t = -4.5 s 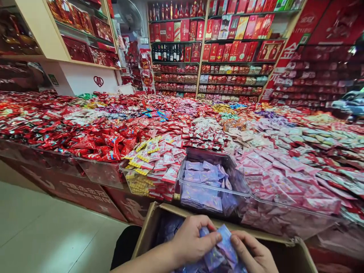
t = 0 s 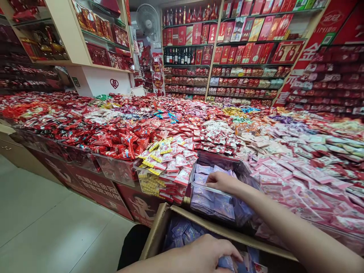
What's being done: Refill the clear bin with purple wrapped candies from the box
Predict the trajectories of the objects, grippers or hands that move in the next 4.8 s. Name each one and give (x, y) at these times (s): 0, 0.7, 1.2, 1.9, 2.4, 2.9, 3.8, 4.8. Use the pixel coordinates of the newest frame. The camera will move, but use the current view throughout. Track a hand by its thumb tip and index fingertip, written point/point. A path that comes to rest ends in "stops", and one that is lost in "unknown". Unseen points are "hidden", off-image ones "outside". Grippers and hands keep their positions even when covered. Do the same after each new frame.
handful of purple wrapped candies: (226, 264) (223, 250) (223, 248) (215, 203) (230, 234) (237, 252) (228, 242) (219, 178)
left hand: outside/(248, 265) (233, 261)/(242, 247) (230, 251)/(239, 245) (221, 209)/(207, 185) (240, 245)/(227, 214) (235, 251)/(245, 244) (235, 247)/(236, 224) (212, 197)/(211, 191)
right hand: (205, 186)/(207, 187) (205, 185)/(207, 186) (206, 184)/(207, 186) (216, 171)/(213, 170) (243, 238)/(239, 233) (256, 235)/(242, 239) (239, 256)/(231, 246) (220, 198)/(224, 198)

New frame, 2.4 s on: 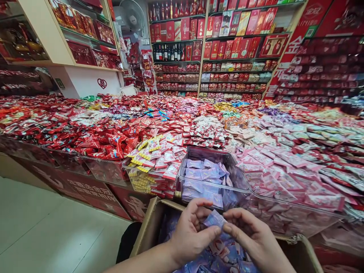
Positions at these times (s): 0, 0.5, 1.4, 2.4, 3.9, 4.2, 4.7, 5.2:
handful of purple wrapped candies: (214, 222) (221, 238) (214, 230) (207, 171) (208, 168) stops
left hand: (221, 231)/(212, 204) (219, 237)/(228, 230) (219, 234)/(220, 213) (201, 191)/(200, 185) (210, 185)/(206, 183) (207, 193)/(205, 190) (202, 197)/(208, 188) (204, 196)/(209, 187)
right hand: (225, 225)/(223, 221) (238, 221)/(227, 226) (224, 241)/(217, 233) (209, 191)/(212, 190) (214, 181)/(211, 173) (213, 183)/(212, 175) (218, 177)/(214, 172) (213, 182)/(213, 174)

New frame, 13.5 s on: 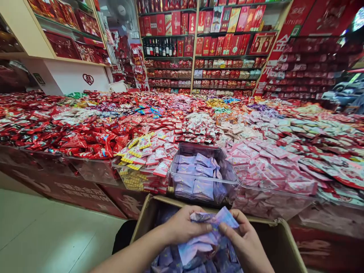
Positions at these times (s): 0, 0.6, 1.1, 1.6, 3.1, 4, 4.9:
handful of purple wrapped candies: (202, 234) (202, 233) (203, 238) (200, 238) (205, 244) (209, 239) (206, 235)
small stack of purple wrapped candies: hidden hidden hidden (223, 227) (195, 174) (187, 184) (186, 183)
left hand: (216, 231)/(209, 229) (215, 226)/(207, 226) (216, 237)/(208, 231) (211, 240)/(209, 230) (214, 251)/(214, 241) (213, 256)/(214, 241) (211, 253)/(214, 237)
right hand: (224, 222)/(227, 224) (227, 220)/(228, 224) (228, 231)/(224, 218) (232, 234)/(228, 228) (194, 174)/(194, 174) (180, 189)/(184, 182) (180, 189)/(183, 181)

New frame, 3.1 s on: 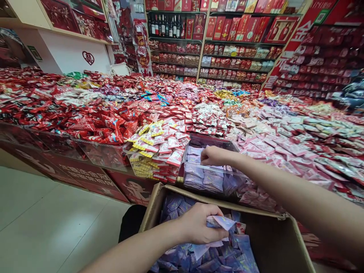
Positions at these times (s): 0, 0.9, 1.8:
handful of purple wrapped candies: (216, 230) (219, 226) (213, 221)
small stack of purple wrapped candies: (205, 165) (197, 173) (196, 172)
left hand: (227, 236)/(224, 227) (224, 241)/(223, 227) (219, 238)/(220, 223)
right hand: (204, 164)/(203, 164) (190, 178)/(193, 171) (191, 178)/(193, 171)

